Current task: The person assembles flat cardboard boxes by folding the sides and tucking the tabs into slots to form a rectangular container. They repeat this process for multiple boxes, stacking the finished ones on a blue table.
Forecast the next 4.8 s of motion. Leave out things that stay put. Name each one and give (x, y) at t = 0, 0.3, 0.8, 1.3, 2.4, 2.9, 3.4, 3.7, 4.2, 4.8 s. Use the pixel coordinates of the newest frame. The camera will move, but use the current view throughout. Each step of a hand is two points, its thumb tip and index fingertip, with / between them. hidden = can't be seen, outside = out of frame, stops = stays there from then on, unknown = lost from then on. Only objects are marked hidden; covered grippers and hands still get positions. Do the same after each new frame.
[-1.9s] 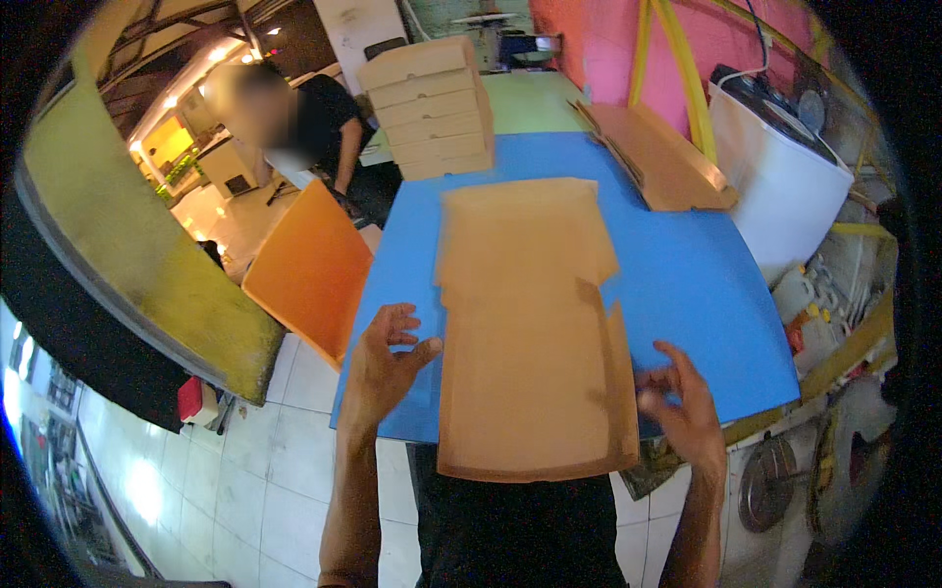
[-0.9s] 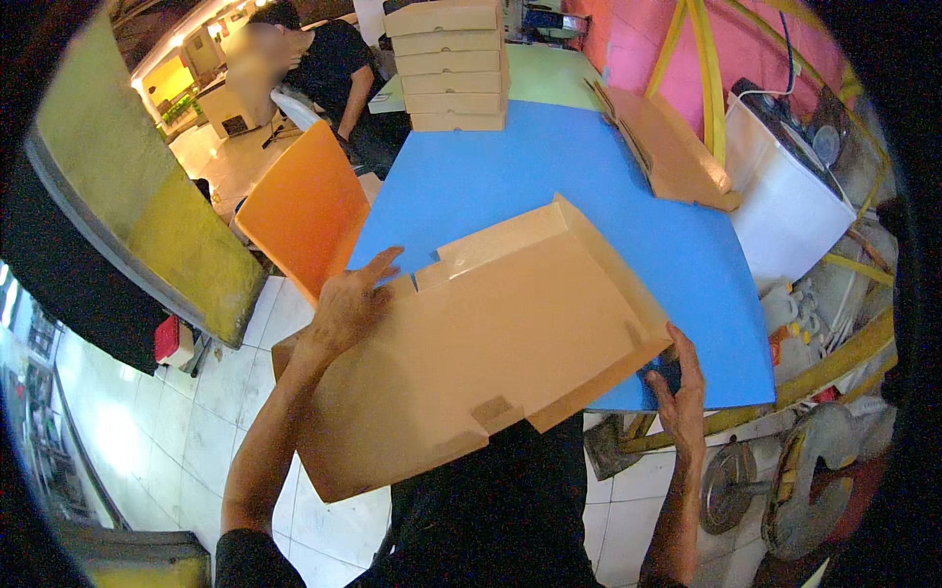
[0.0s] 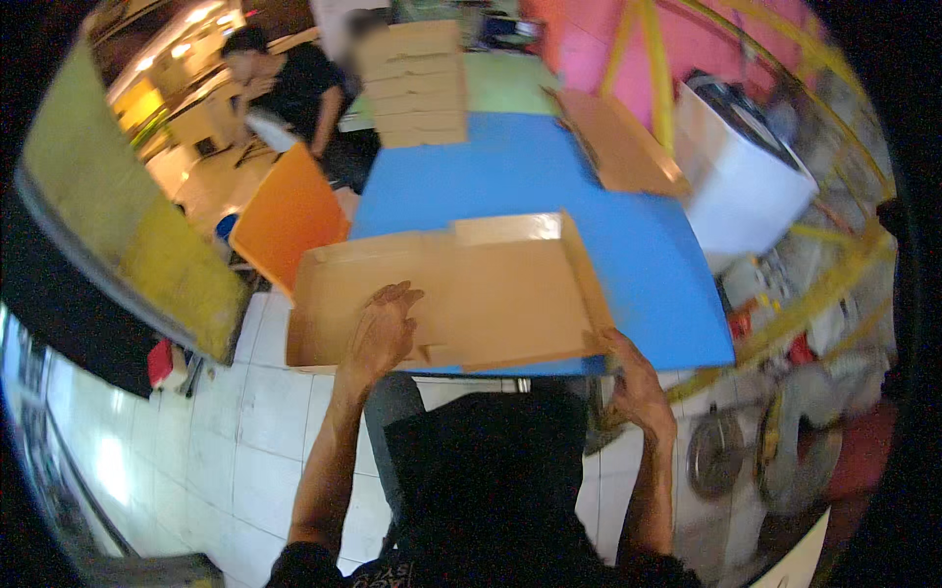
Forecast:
brown cardboard pizza box: (446, 298) (454, 301) (483, 290) (496, 303) (494, 306) (493, 299) (482, 302) (516, 313) (510, 267) (513, 262)
left hand: (414, 323)/(418, 294) (537, 378)/(539, 360) (575, 361)/(583, 351) (625, 362)/(605, 359) (614, 350)/(608, 355) (612, 351)/(608, 354) (599, 362)/(600, 355) (562, 448)/(569, 440) (556, 422)/(558, 398) (541, 369)/(523, 375)
right hand: (623, 379)/(607, 333) (603, 383)/(603, 365) (625, 366)/(642, 331) (601, 363)/(623, 344) (615, 357)/(627, 352) (626, 353)/(640, 341) (657, 351)/(670, 343) (656, 348)/(676, 326) (569, 373)/(578, 353) (547, 384)/(562, 356)

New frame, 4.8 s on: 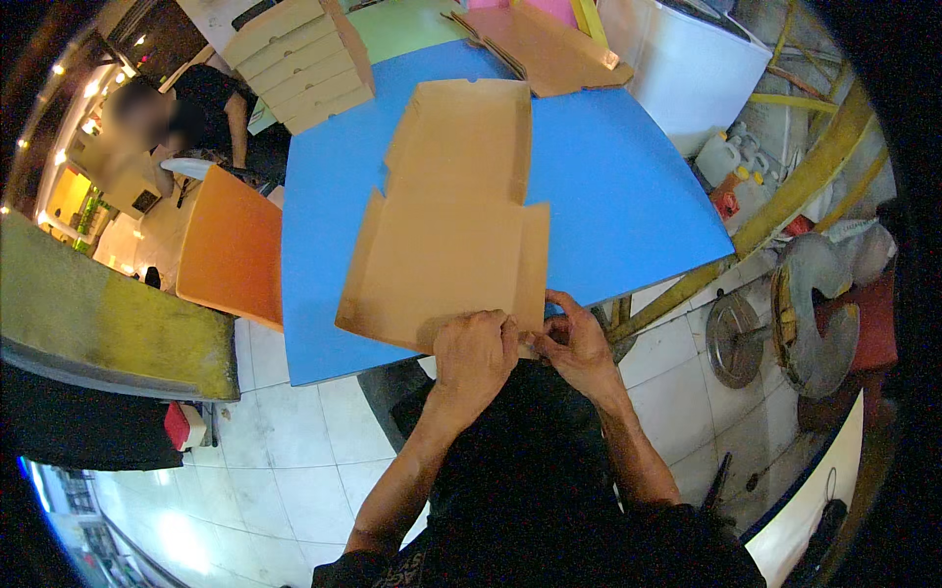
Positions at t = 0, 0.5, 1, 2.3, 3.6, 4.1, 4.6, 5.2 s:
brown cardboard pizza box: (453, 213) (462, 205) (461, 204) (458, 218) (459, 298) (478, 297) (451, 224) (439, 212)
left hand: (518, 323)/(502, 332) (502, 320)/(491, 327) (502, 319)/(492, 325) (452, 297)/(437, 274) (392, 299)/(393, 305) (404, 340)/(395, 325) (383, 255)/(376, 251) (514, 194)/(509, 204)
right hand: (532, 333)/(540, 297) (522, 330)/(526, 301) (518, 329)/(525, 296) (538, 323)/(545, 276) (523, 236)/(534, 221) (538, 250)/(536, 233) (511, 200)/(505, 190) (502, 210)/(496, 199)

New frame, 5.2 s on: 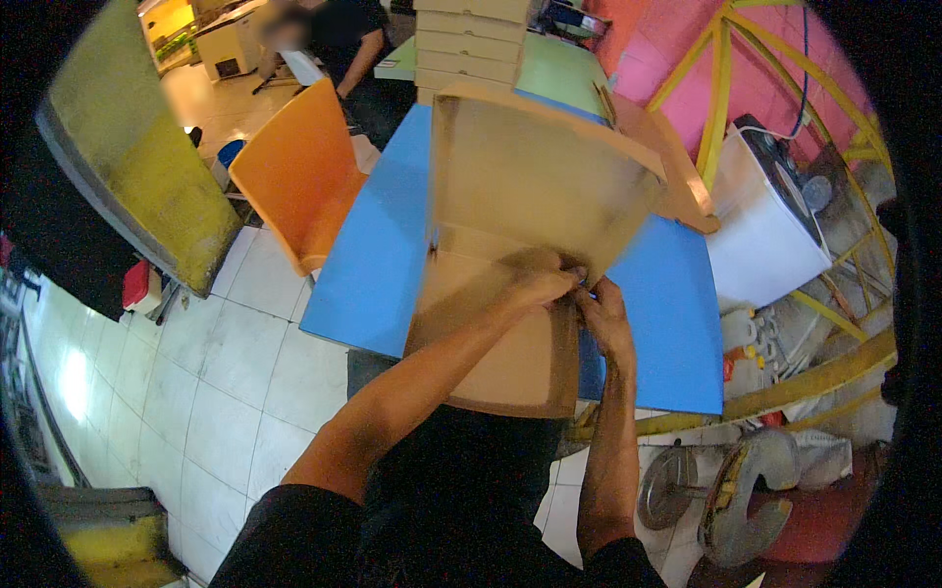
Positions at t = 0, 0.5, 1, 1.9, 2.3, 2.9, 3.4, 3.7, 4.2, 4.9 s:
brown cardboard pizza box: (515, 253) (504, 233) (499, 225) (496, 220) (496, 220) (503, 226) (520, 235) (566, 253) (582, 254) (587, 259)
left hand: (584, 276)/(573, 281) (574, 278)/(565, 276) (547, 271)/(548, 270) (540, 260)/(546, 261) (546, 267)/(546, 266) (545, 271)/(552, 273) (538, 267)/(534, 257) (499, 245)/(482, 237) (506, 269)/(493, 256) (507, 272)/(490, 252)
right hand: (572, 284)/(569, 272) (576, 284)/(579, 270) (566, 279)/(572, 264) (566, 279)/(570, 261) (560, 272)/(567, 257) (569, 268)/(575, 262) (592, 309)/(595, 300) (631, 301)/(632, 293) (572, 274)/(575, 271) (522, 277)/(522, 264)

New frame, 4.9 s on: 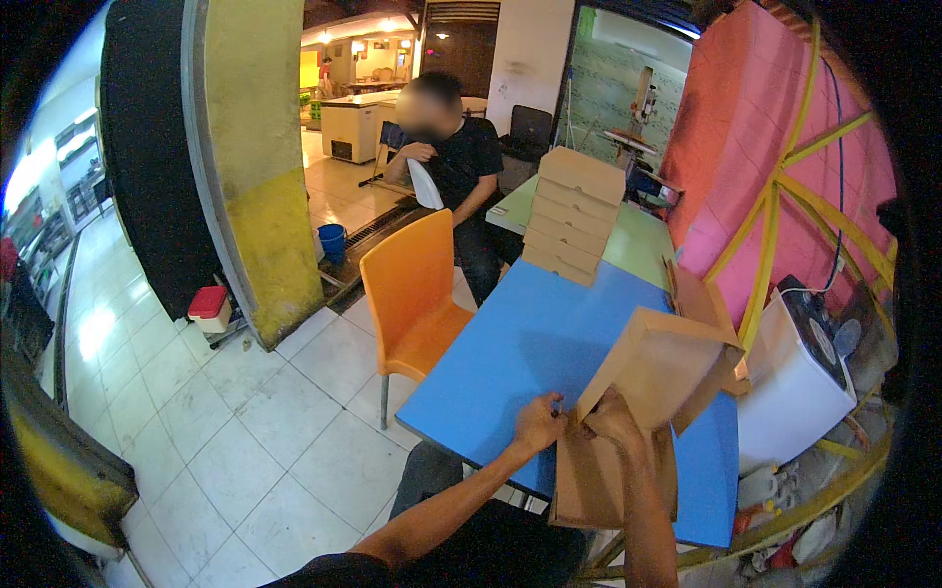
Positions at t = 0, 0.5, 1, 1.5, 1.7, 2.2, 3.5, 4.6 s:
brown cardboard pizza box: (636, 412) (636, 411) (637, 411) (635, 409) (632, 409) (630, 405) (569, 414) (536, 377)
left hand: (569, 415)/(558, 397) (566, 411)/(567, 407) (567, 409)/(565, 403) (564, 408)/(562, 404) (565, 403)/(560, 391) (570, 413)/(569, 381) (503, 413)/(501, 370) (511, 412)/(513, 403)
right hand: (583, 420)/(585, 410) (578, 415)/(577, 412) (577, 412)/(575, 409) (578, 416)/(578, 410) (577, 413)/(576, 406) (572, 418)/(571, 411) (627, 452)/(640, 421) (560, 448)/(580, 410)

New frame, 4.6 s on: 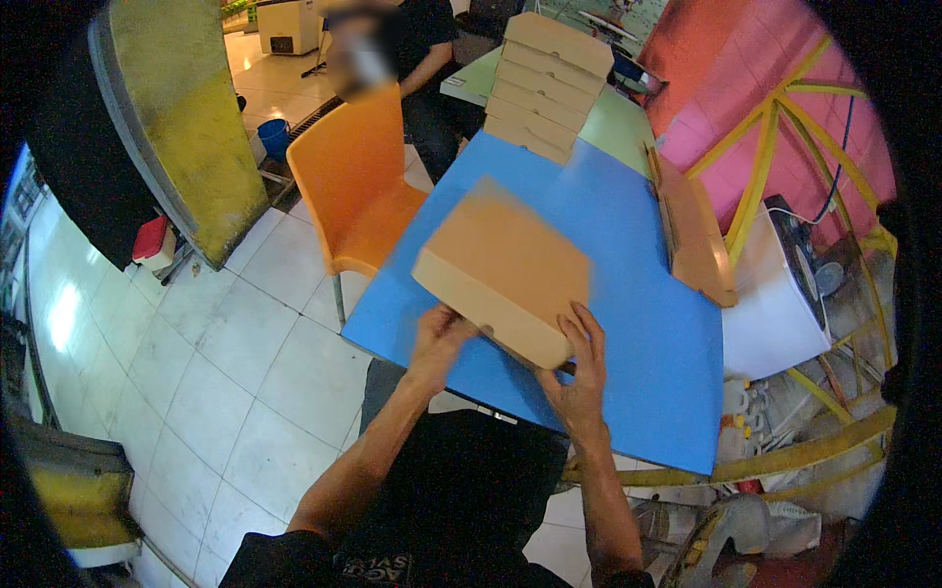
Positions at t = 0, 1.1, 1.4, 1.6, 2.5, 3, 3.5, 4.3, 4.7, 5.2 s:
brown cardboard pizza box: (505, 275) (475, 259) (504, 243) (499, 217) (515, 157) (518, 159) (525, 153) (530, 146) stops
flat cardboard box blank: (695, 228) (695, 228) (695, 228) (695, 228) (695, 228) (695, 228) (695, 228) (695, 228) (695, 228) (714, 218)
left hand: (477, 317)/(478, 305) (501, 349)/(515, 341) (418, 308)/(415, 306) (414, 307)/(412, 305) (407, 312)/(406, 311) (406, 311)/(404, 311) (400, 313)/(399, 312) (398, 318)/(396, 319) (402, 312)/(399, 312) (401, 313)/(399, 312)
right hand: (537, 362)/(560, 318) (533, 343)/(549, 298) (532, 322)/(534, 272) (512, 279)/(505, 241) (519, 200)/(523, 171) (509, 201)/(510, 174) (522, 186)/(520, 160) (624, 195)/(635, 189) (677, 249)/(682, 254) (682, 251)/(685, 256)

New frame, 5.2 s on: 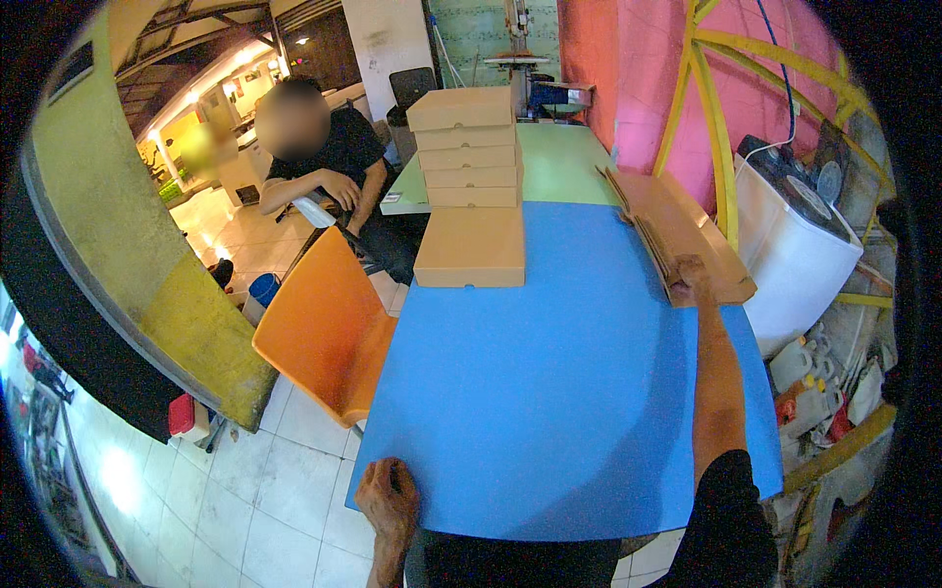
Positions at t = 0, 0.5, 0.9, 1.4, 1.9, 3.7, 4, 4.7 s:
flat cardboard box blank: (684, 235) (685, 215) (710, 138) (579, 380) (543, 527) hidden hidden hidden
left hand: (399, 466)/(397, 466) (401, 465)/(399, 467) (401, 464)/(398, 465) (395, 459)/(390, 449) (409, 511)/(370, 479) outside outside outside
right hand: (679, 262)/(684, 265) (702, 205)/(705, 212) (749, 162)/(750, 161) (781, 473)/(776, 455) (735, 435)/(748, 420) unknown

